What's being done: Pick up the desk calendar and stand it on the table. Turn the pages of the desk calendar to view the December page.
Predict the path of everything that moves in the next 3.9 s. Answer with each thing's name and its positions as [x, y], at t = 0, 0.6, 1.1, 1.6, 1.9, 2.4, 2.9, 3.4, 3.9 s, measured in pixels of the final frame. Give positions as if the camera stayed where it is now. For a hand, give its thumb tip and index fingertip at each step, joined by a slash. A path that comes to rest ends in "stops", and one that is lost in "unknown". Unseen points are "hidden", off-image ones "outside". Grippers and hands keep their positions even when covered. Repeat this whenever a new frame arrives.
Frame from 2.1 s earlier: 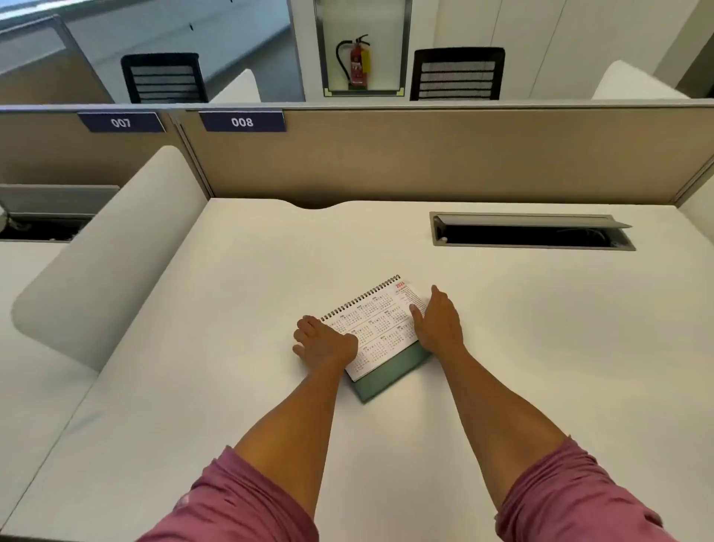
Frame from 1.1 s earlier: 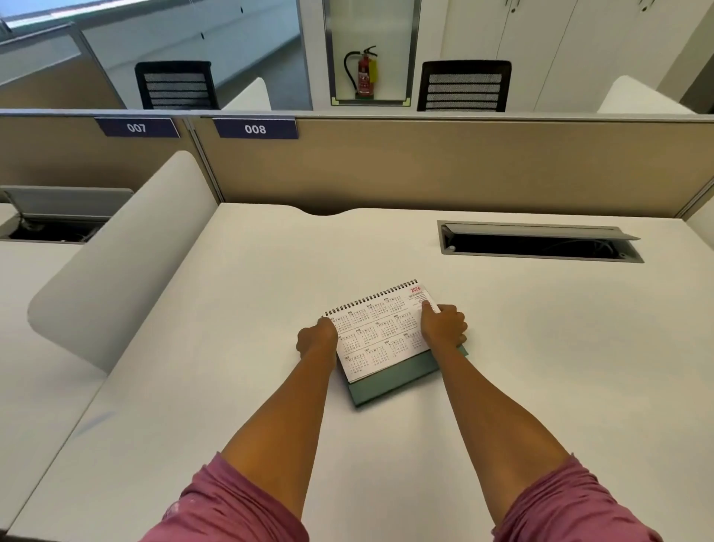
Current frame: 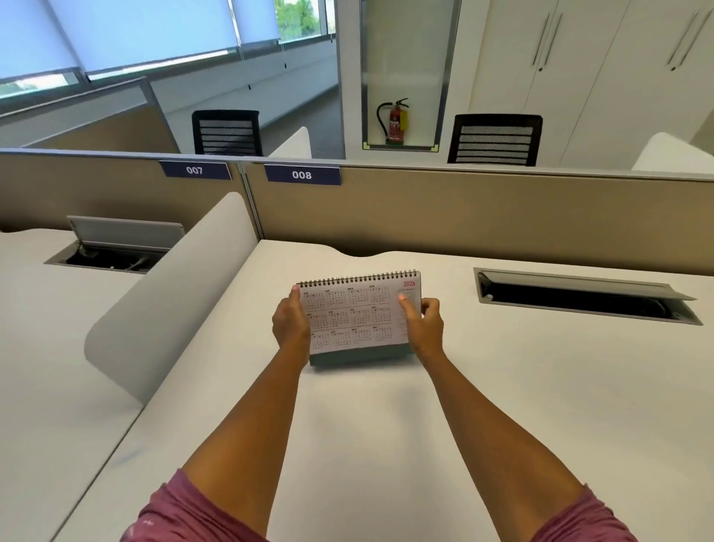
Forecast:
spiral-bound desk calendar with green base: [359, 318] [311, 292] [283, 265] [287, 264] [290, 268] [293, 271] [292, 269] [290, 269] [283, 264]
left hand: [294, 286]/[312, 300] [247, 262]/[274, 269] [229, 239]/[252, 245] [235, 242]/[256, 244] [239, 249]/[257, 251] [248, 302]/[246, 301] [261, 326]/[250, 305] stops
right hand: [400, 298]/[411, 306] [341, 266]/[358, 273] [312, 237]/[326, 247] [317, 241]/[331, 249] [320, 249]/[335, 254] [326, 290]/[344, 276] [326, 294]/[342, 282] [333, 281]/[333, 283] [357, 219]/[312, 222]

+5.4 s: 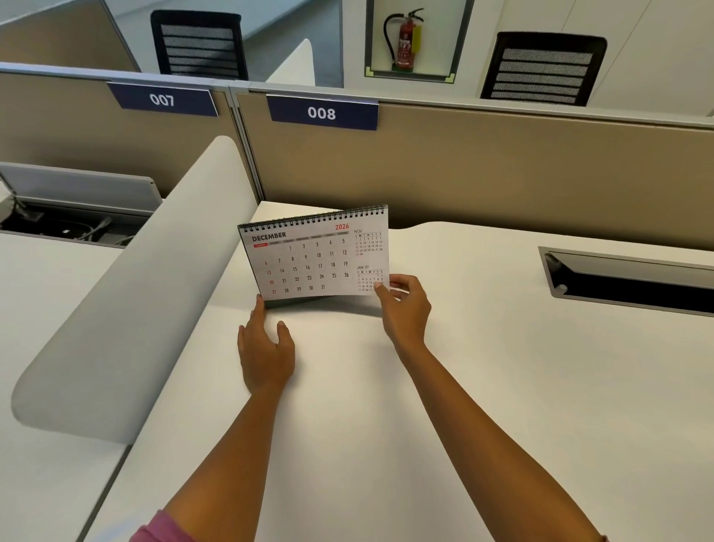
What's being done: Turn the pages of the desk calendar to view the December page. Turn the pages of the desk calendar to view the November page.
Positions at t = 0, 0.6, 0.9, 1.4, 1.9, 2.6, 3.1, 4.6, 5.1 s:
right hand: [379, 285]/[391, 280] [389, 281]/[391, 284] [410, 249]/[377, 269] [459, 178]/[367, 183] [424, 195]/[401, 201] [369, 281]/[388, 259] [385, 282]/[394, 280] [400, 254]/[378, 257] [449, 163]/[381, 161]

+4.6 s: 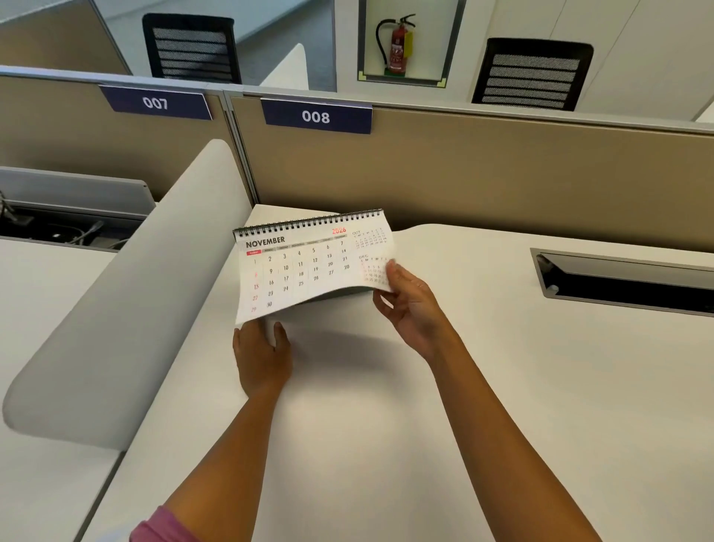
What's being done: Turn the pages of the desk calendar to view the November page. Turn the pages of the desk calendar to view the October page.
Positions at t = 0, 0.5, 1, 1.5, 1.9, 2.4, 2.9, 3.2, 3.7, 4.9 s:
right hand: [395, 256]/[373, 259] [441, 166]/[375, 164] [420, 163]/[378, 163] [392, 244]/[393, 238] [364, 288]/[379, 269] [376, 286]/[386, 284] [379, 288]/[384, 289] [380, 289]/[383, 289] [418, 258]/[378, 270] [410, 192]/[390, 187]

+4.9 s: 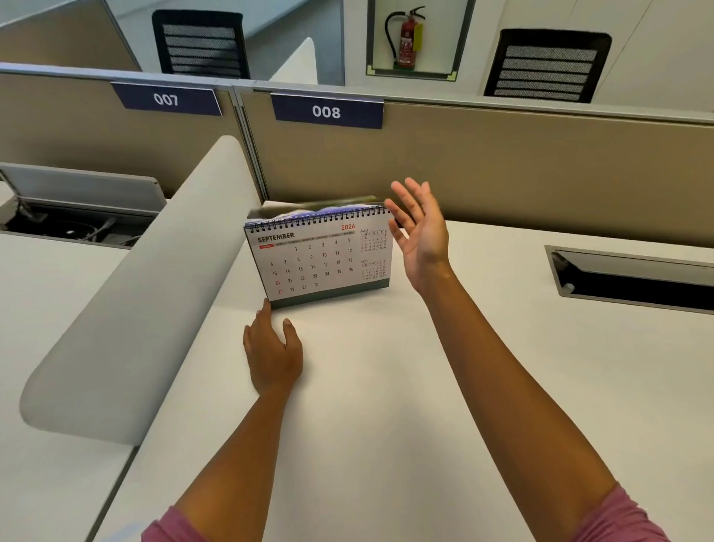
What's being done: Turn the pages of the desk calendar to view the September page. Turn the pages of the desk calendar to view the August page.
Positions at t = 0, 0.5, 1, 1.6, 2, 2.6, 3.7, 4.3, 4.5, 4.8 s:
right hand: [424, 188]/[403, 183] [383, 275]/[396, 257] [383, 282]/[398, 266] [389, 280]/[397, 279] [393, 281]/[396, 281] [394, 280]/[398, 280] [453, 179]/[366, 180] [449, 187]/[383, 195] [438, 197]/[391, 204] [393, 261]/[405, 253]

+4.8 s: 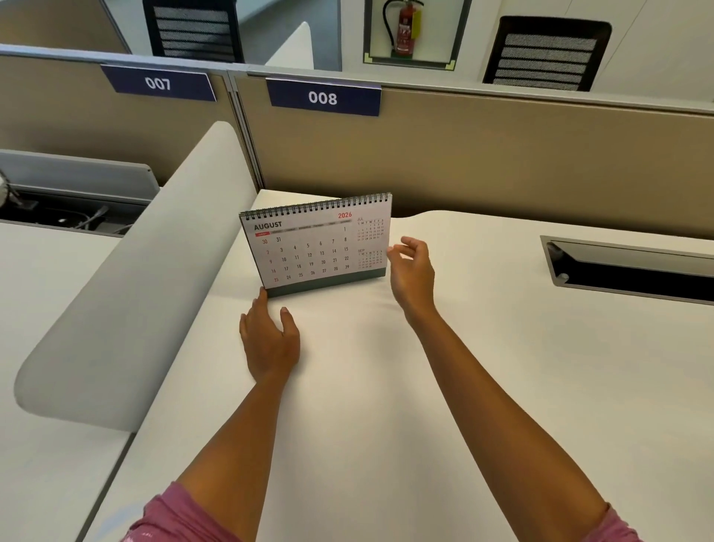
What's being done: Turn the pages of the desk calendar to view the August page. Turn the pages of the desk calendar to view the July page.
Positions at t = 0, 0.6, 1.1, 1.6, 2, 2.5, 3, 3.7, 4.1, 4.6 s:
left hand: [279, 313]/[262, 292] [279, 312]/[262, 292] [280, 313]/[261, 293] [279, 313]/[263, 292] [279, 313]/[263, 291] [279, 313]/[267, 292] [282, 315]/[275, 306] [281, 312]/[263, 292] stops
right hand: [390, 250]/[402, 242] [361, 274]/[388, 254] [358, 271]/[388, 250] [387, 269]/[394, 263] [386, 268]/[391, 268] [387, 263]/[392, 263] [411, 241]/[380, 247] [444, 167]/[370, 164] [430, 124]/[366, 132] [407, 190]/[384, 190]

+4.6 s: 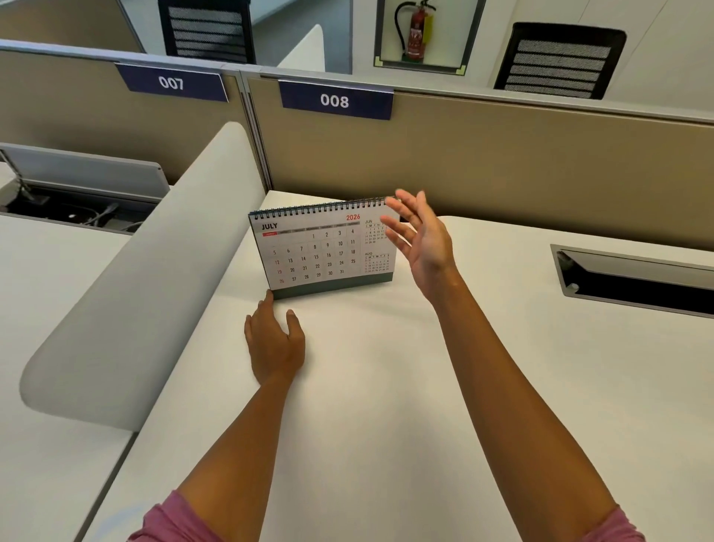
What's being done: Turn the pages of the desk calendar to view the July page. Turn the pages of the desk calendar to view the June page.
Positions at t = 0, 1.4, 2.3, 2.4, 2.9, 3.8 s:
right hand: [418, 196]/[395, 195] [387, 272]/[394, 270] [415, 246]/[383, 243] [426, 238]/[385, 235] [451, 176]/[389, 166] [360, 219]/[375, 194]

